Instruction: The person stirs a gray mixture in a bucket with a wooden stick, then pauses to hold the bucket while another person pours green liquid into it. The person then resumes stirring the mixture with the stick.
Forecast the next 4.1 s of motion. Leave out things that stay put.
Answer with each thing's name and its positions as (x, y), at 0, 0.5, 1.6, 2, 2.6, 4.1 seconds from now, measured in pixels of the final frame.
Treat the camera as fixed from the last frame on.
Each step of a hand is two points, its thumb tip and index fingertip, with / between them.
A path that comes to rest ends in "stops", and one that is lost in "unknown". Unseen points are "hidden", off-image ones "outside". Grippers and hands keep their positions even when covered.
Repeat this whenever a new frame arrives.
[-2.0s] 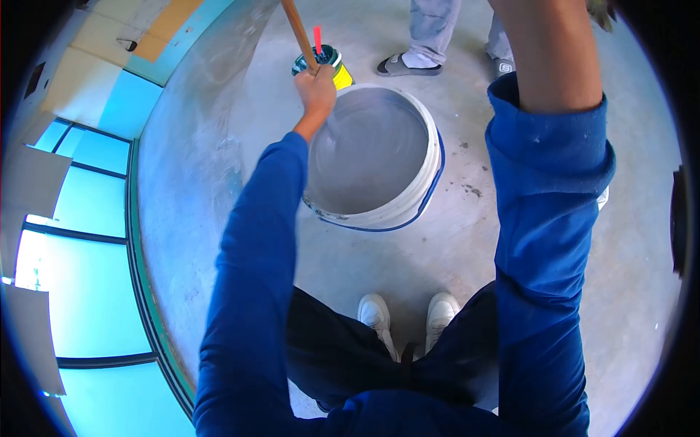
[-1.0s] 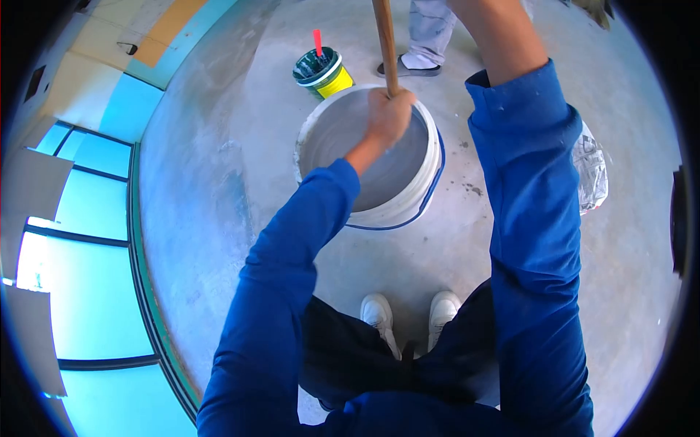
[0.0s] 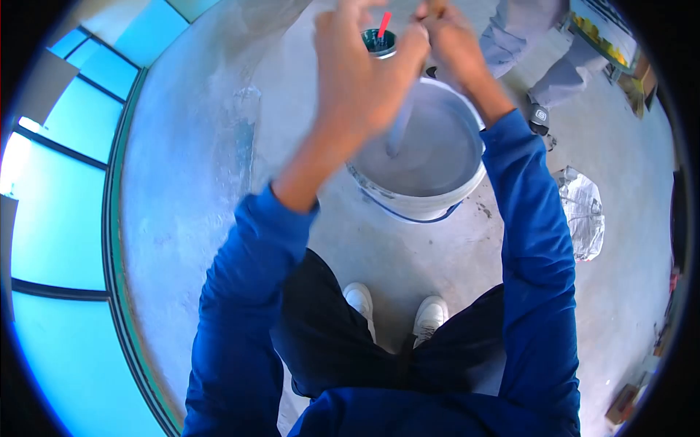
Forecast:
wooden stirring stick: (424, 38) (402, 72) (412, 49) (425, 57) (426, 20) (389, 29)
left hand: (422, 39)/(386, 13) (412, 284)/(422, 273) (398, 263)/(410, 250) (397, 264)/(408, 252) (395, 260)/(408, 249) (392, 260)/(406, 251)
right hand: (418, 9)/(417, 9) (372, 78)/(389, 92) (396, 62)/(410, 72) (402, 65)/(417, 77) (413, 34)/(429, 46) (378, 43)/(395, 54)

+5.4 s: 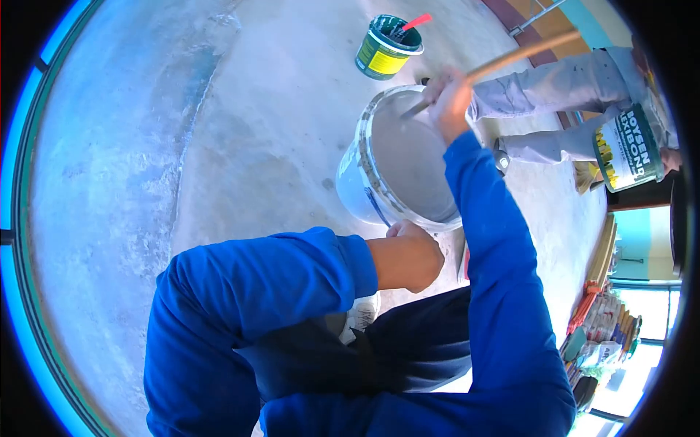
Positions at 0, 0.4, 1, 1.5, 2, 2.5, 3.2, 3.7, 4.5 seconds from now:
wooden stirring stick: (477, 74) (518, 67) (519, 105) (515, 155) (464, 89) (483, 52) (481, 58) (527, 125) (503, 87)
right hand: (447, 69)/(449, 82) (492, 60)/(497, 75) (492, 99)/(496, 116) (480, 143)/(484, 162) (431, 87)/(436, 110) (456, 53)/(456, 64) (458, 62)/(458, 74) (495, 121)/(497, 137) (481, 87)/(478, 100)

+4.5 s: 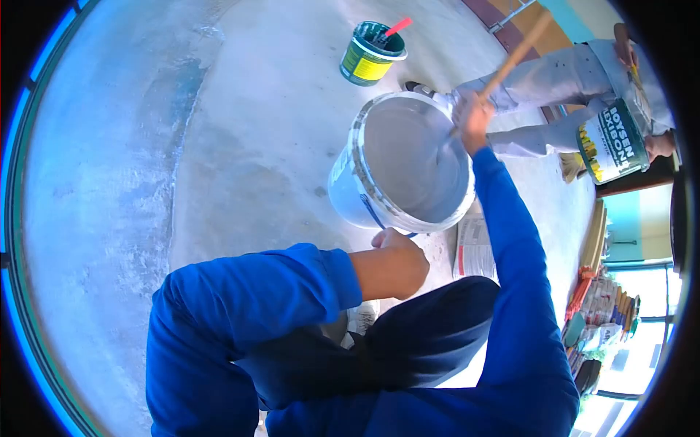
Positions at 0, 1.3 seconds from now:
wooden stirring stick: (488, 90) (459, 81)
right hand: (466, 90)/(464, 103) (439, 86)/(443, 102)

